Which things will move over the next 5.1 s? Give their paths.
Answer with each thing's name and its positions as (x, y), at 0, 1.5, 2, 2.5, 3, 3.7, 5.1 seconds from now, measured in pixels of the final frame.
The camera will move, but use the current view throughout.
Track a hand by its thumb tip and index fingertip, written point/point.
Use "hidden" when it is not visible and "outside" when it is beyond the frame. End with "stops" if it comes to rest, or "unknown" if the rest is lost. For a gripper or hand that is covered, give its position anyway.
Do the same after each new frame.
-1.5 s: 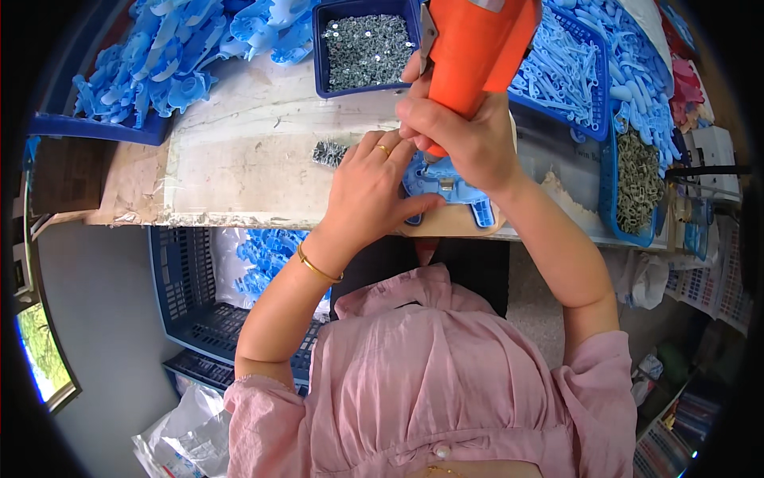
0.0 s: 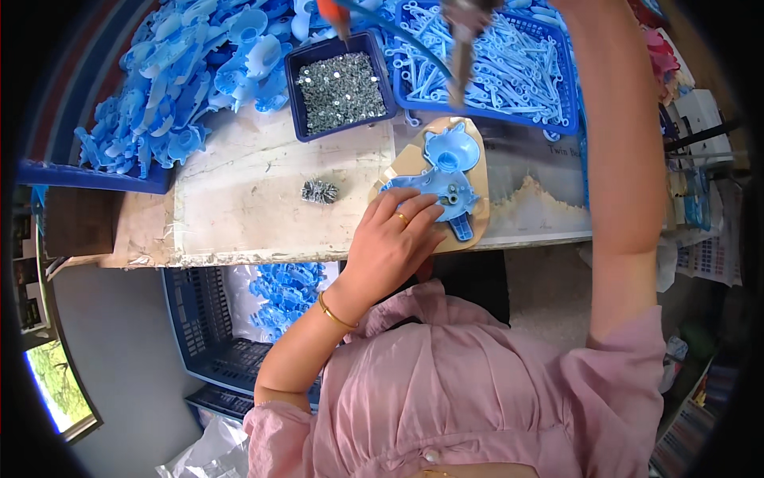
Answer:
blue animal-shaped toy shell: (436, 194) (270, 318) hidden hidden hidden hidden hidden
blue plastic toy leg: hidden hidden hidden (619, 92) (509, 193) (453, 198) (395, 225)
blue plastic toy leg: hidden hidden hidden hidden hidden (608, 81) (459, 216)
left hand: (436, 236)/(440, 208) (266, 344)/(261, 309) (371, 310)/(367, 258) (471, 291)/(482, 258) (491, 231)/(516, 197) (429, 229)/(454, 202) (196, 89)/(211, 72)

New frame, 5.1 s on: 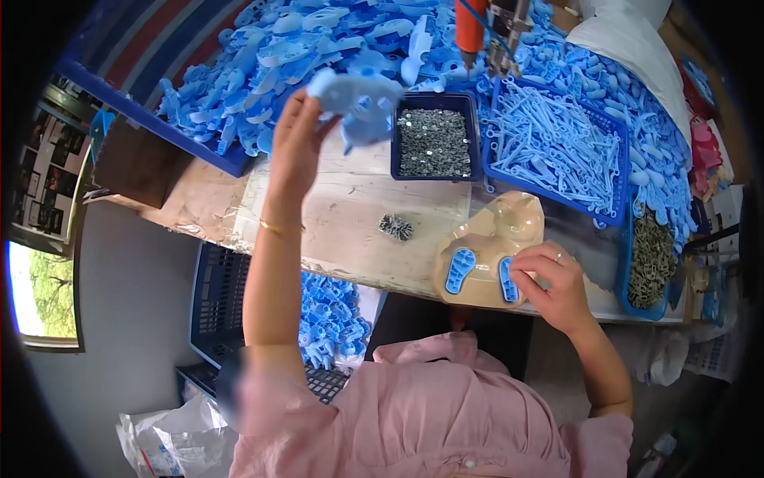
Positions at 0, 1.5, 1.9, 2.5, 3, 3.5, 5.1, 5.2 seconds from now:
blue animal-shaped toy shell: (356, 100) (467, 236) (488, 251) (491, 258) (502, 255) (516, 258) (498, 254) (498, 254)
thin blue rod with ring end: hidden hidden hidden hidden hidden (614, 153) (520, 260) (520, 259)
left hand: (314, 99)/(328, 87) (446, 233)/(454, 207) (454, 287)/(460, 230) (455, 285)/(463, 233) (479, 280)/(492, 240) (502, 278)/(512, 246) (528, 263)/(527, 260) (526, 265)/(523, 259)
right hand: (514, 276)/(517, 269) (498, 262)/(504, 244) (490, 282)/(479, 267) (517, 245)/(512, 232) (579, 154)/(580, 150) (622, 157)/(617, 144) (571, 235)/(564, 238) (562, 243)/(555, 242)

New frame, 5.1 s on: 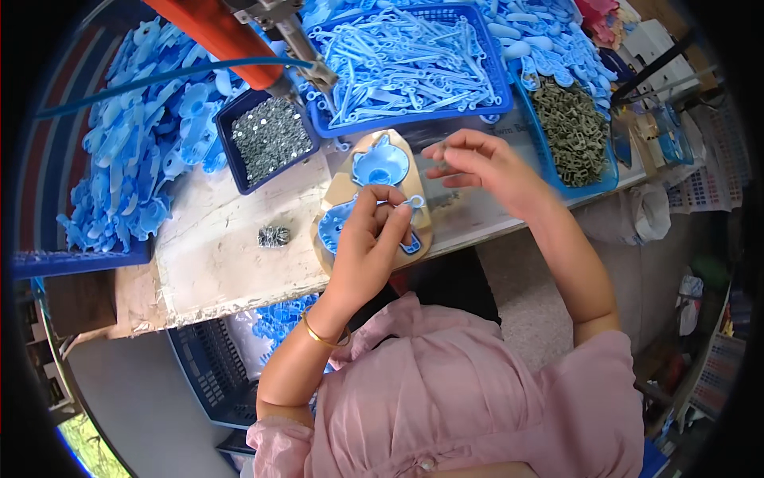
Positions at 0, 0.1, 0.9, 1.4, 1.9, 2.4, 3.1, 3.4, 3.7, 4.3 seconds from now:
orange electric screwdriver: (221, 33) (221, 33) (221, 33) (221, 33) (221, 33) (217, 48) (214, 67) (213, 73) (236, 71) (262, 101)
thin blue rod with ring end: (403, 203) (403, 203) (399, 214) (385, 218) (363, 219) stops
small dark metal clip: (437, 155) (429, 164) (411, 205) (390, 218) (390, 208) stops
left hand: (405, 205)/(407, 202) (405, 209)/(401, 203) (407, 224)/(395, 213) (387, 232)/(379, 219) (352, 233)/(337, 208) (352, 231)/(344, 226) (278, 160)/(268, 162) (295, 145)/(282, 143) (285, 139)/(272, 142) (357, 198)/(337, 194)
right hand: (446, 149)/(443, 155) (437, 163)/(432, 165) (413, 207)/(418, 214) (398, 226)/(389, 207) (395, 207)/(391, 195) (397, 215)/(391, 203) (212, 49)/outside (195, 75)/(213, 16) (217, 101)/(222, 59) (233, 161)/(227, 104)

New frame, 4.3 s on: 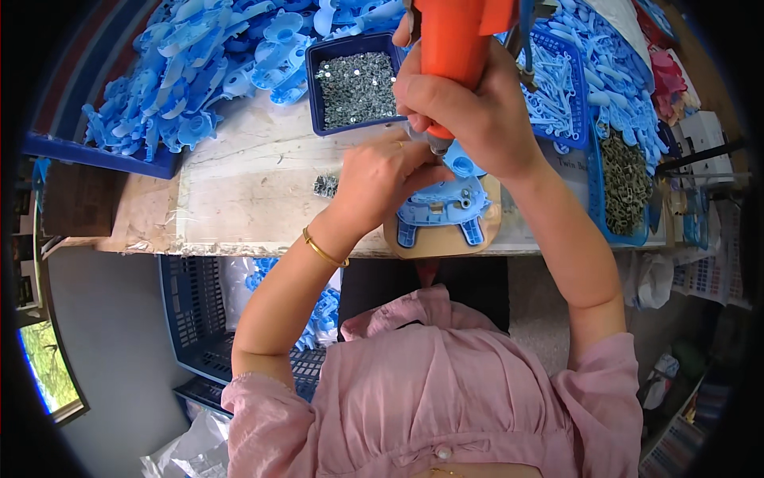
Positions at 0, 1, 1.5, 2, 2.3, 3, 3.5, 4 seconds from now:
orange electric screwdriver: (454, 48) (437, 90) (424, 75) outside stops
metal pneumatic tool with blue hose: (525, 48) (525, 48) (525, 48) (496, 33) (526, 127) (550, 49) outside outside
blue animal-shaped toy shell: (442, 202) (430, 209) (427, 203) (451, 199) (441, 190) (444, 191) (244, 313) hidden
left hand: (446, 177)/(427, 166) (423, 224)/(408, 173) (424, 221)/(404, 164) (442, 242)/(445, 203) (452, 234)/(455, 209) (447, 233)/(447, 219) (245, 321)/(234, 294) (387, 291)/(393, 252)
right hand: (400, 85)/(405, 30) (380, 153)/(384, 125) (383, 153)/(392, 125) unknown

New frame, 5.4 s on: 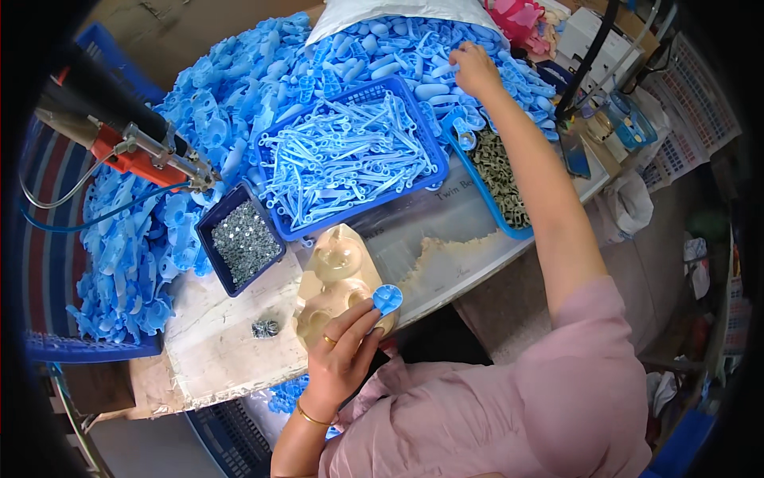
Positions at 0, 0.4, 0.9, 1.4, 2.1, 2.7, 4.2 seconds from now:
blue animal-shaped toy shell: hidden hidden hidden hidden (192, 238) (333, 316) (346, 298)
blue plastic toy leg: (386, 300) (375, 299) (337, 315) (294, 339) (280, 368) (280, 368) hidden
blue plastic toy leg: hidden hidden (458, 67) (375, 307) (377, 305) hidden (378, 317)
left hand: (375, 331)/(376, 312) (376, 329)/(373, 308) (346, 338)/(342, 320) (346, 352)/(330, 332) (196, 263)/(192, 261) (315, 353)/(311, 345) (340, 332)/(322, 304)
right hand: (462, 73)/(455, 65) (454, 75)/(447, 65) (461, 61)/(445, 67) (371, 301)/(357, 292) (371, 289)/(361, 283) (351, 322)/(325, 316) (368, 157)/(366, 146)

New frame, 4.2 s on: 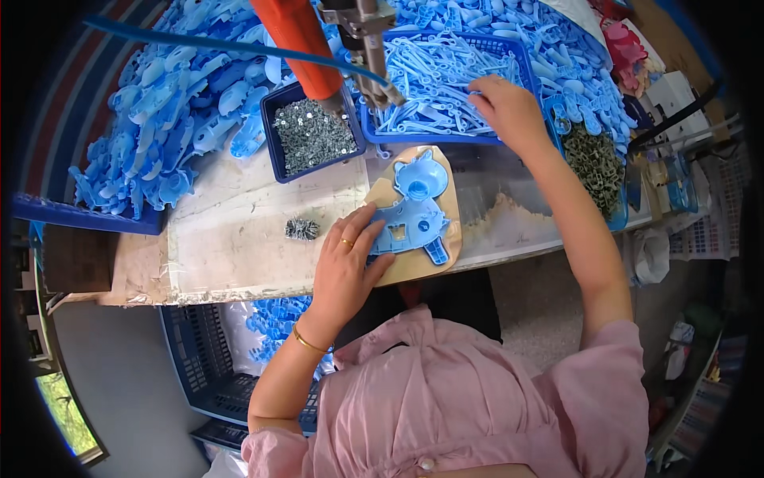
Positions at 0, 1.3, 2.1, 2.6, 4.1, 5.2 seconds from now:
orange electric screwdriver: (298, 42) (298, 42) (298, 42) (298, 42) (298, 42) (338, 66)
blue animal-shaped toy shell: (403, 225) (400, 220) (400, 220) (400, 220) (398, 229) (360, 239)
thin blue rod with ring end: hidden (448, 239) (429, 231) (425, 231) (400, 226) (354, 242)
small dark metal clip: hidden (582, 156) (453, 218) (441, 219) (422, 225) (382, 237)
left hand: (386, 258)/(381, 222) (429, 251)/(435, 239) (436, 230)/(422, 224) (437, 233)/(418, 224) (385, 237)/(377, 227) (321, 154)/(312, 150)
right hand: (472, 99)/(473, 88) (589, 148)/(586, 145) (450, 207)/(452, 213) (442, 218)/(447, 222) (429, 225)/(423, 213) (271, 101)/(304, 54)

